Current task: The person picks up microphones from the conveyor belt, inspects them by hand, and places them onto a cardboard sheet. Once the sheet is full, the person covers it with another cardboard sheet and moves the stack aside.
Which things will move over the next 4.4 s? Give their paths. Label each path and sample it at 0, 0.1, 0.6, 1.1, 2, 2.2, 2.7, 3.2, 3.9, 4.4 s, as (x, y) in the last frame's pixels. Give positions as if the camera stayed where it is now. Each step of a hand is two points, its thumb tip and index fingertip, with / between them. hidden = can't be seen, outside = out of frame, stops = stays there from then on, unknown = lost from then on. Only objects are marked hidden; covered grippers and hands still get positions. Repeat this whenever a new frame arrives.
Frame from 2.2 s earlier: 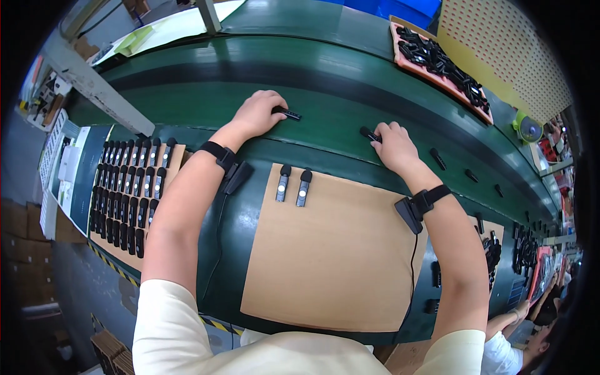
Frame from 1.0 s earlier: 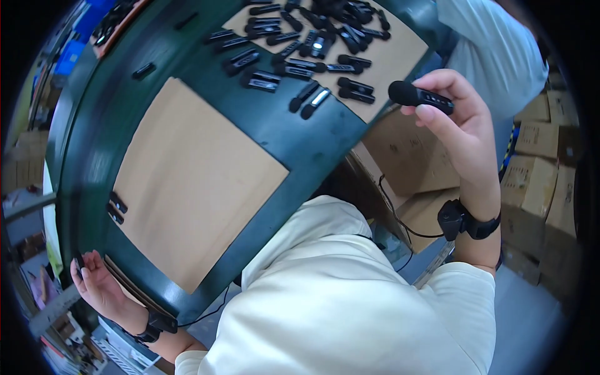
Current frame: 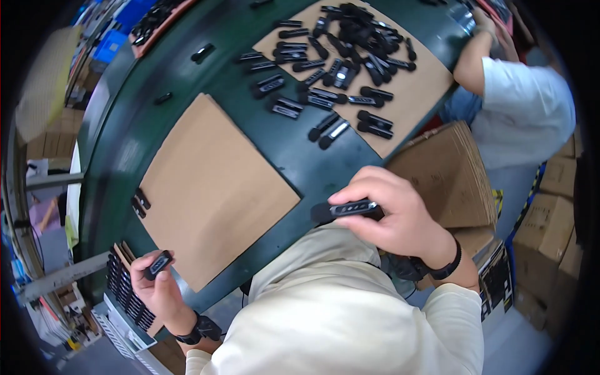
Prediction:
black clip-on microphone: (158, 264) (168, 265) (170, 256) (169, 254) (163, 244) (160, 244) (133, 213) (157, 189) (146, 189) (144, 189)
black clip-on microphone: (347, 211) (302, 217) (177, 231) (166, 234) (151, 233) (150, 243) (143, 197) (156, 183) (149, 181) (150, 181)
black clip-on microphone: (163, 97) (163, 97) (163, 97) (163, 97) (163, 97) (163, 97) (163, 97) (163, 97) (163, 97) (130, 172)
black clip-on microphone: (202, 53) (202, 53) (202, 53) (202, 53) (202, 53) (202, 53) (202, 53) (202, 53) (202, 53) (157, 124)
left hand: (163, 273)/(149, 258) (173, 271)/(158, 258) (186, 259)/(168, 249) (183, 258)/(167, 249) (175, 250)/(161, 238) (173, 249)/(157, 238) (141, 216)/(132, 208) (172, 205)/(168, 198) (155, 194)/(148, 190) (127, 175)/(122, 169)
right hand: (343, 218)/(338, 199) (308, 224)/(296, 206) (204, 235)/(187, 223) (195, 234)/(179, 222) (186, 223)/(163, 220) (179, 229)/(157, 230) (166, 185)/(152, 182) (184, 181)/(172, 180) (173, 175)/(160, 171) (156, 132)/(150, 123)

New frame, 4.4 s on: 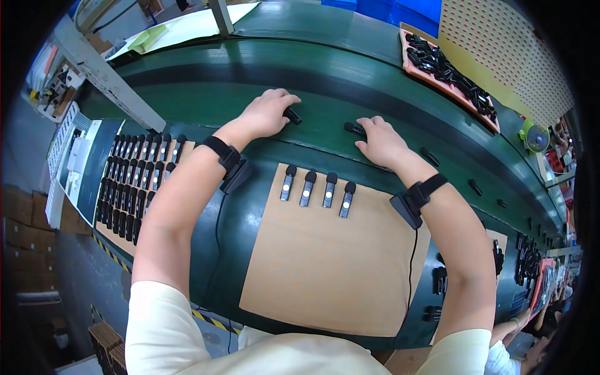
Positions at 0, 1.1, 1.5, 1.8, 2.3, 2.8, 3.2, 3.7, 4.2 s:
black clip-on microphone: (292, 115) (245, 268) (310, 297) (316, 300) (325, 303) (330, 298) (341, 300) (363, 247) (364, 197)
black clip-on microphone: (356, 129) (447, 321) (379, 306) (374, 306) (382, 307) (387, 306) (366, 309) (397, 262) (381, 203)
left hand: (288, 114)/(292, 105) (251, 281)/(246, 258) (316, 321)/(323, 306) (320, 323)/(330, 308) (330, 328)/(337, 311) (331, 317)/(348, 309) (345, 321)/(356, 312) (361, 270)/(380, 257) (358, 223)/(363, 216)
right hand: (360, 142)/(364, 128) (447, 341)/(458, 318) (369, 330)/(386, 315) (364, 326)/(380, 312) (371, 324)/(383, 312) (385, 325)/(401, 318) (364, 321)/(376, 314) (402, 276)/(408, 266) (386, 224)/(388, 214)

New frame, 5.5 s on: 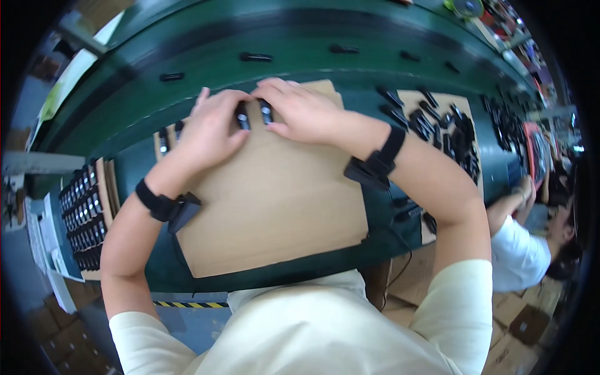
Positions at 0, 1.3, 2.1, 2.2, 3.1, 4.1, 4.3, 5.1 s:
black clip-on microphone: (256, 57) (256, 57) (256, 57) (256, 57) (256, 57) (146, 90) (144, 96) (333, 138)
bunch of black microphones: (410, 56) (410, 56) (410, 56) (410, 56) (410, 56) (242, 42) (214, 60) (373, 152)
left hand: (244, 131)/(249, 100) (167, 170)/(162, 149) (174, 183)/(163, 159) (174, 184)/(164, 160) (128, 116)/(119, 98) (147, 98)/(153, 85) (155, 107)/(156, 96) (324, 159)/(351, 146)
right hand: (271, 128)/(255, 96) (455, 237)/(455, 236) (356, 200)/(356, 164) (358, 203)/(358, 165) (421, 99)/(421, 77) (275, 54)/(265, 45) (241, 68)/(231, 60) (339, 105)/(320, 105)

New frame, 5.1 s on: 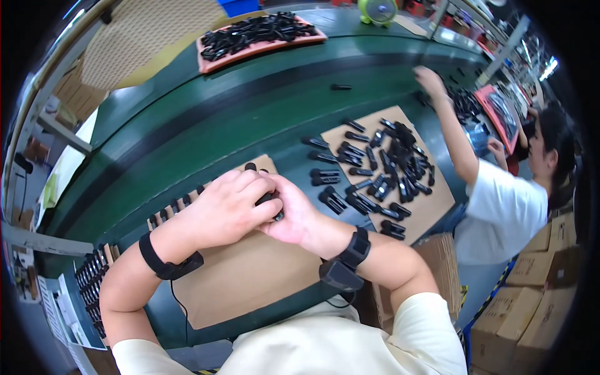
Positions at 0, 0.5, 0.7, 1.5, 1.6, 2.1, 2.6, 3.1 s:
bunch of black microphones: (271, 206) (368, 166) (395, 156) hidden hidden hidden hidden hidden
black clip-on microphone: (341, 87) (341, 87) (341, 87) (317, 93) (336, 120) (355, 125) (360, 136) (360, 136)
small bunch of black microphones: (361, 234) (361, 234) (361, 234) (361, 234) (361, 234) (361, 234) (361, 234) (367, 213)
left hand: (259, 219)/(272, 203) (320, 225)/(339, 191) (291, 265)/(308, 229) (197, 307)/(186, 291) (199, 308)/(189, 293) (366, 299)/(382, 283) (372, 281)/(378, 260) (364, 292)/(370, 286)
right hand: (260, 173)/(244, 179) (354, 148)/(349, 144) (377, 147)/(382, 130) (325, 101)/(323, 90) (342, 131)/(339, 116) (350, 119)/(350, 110) (389, 244)/(378, 229) (377, 216)/(368, 204)

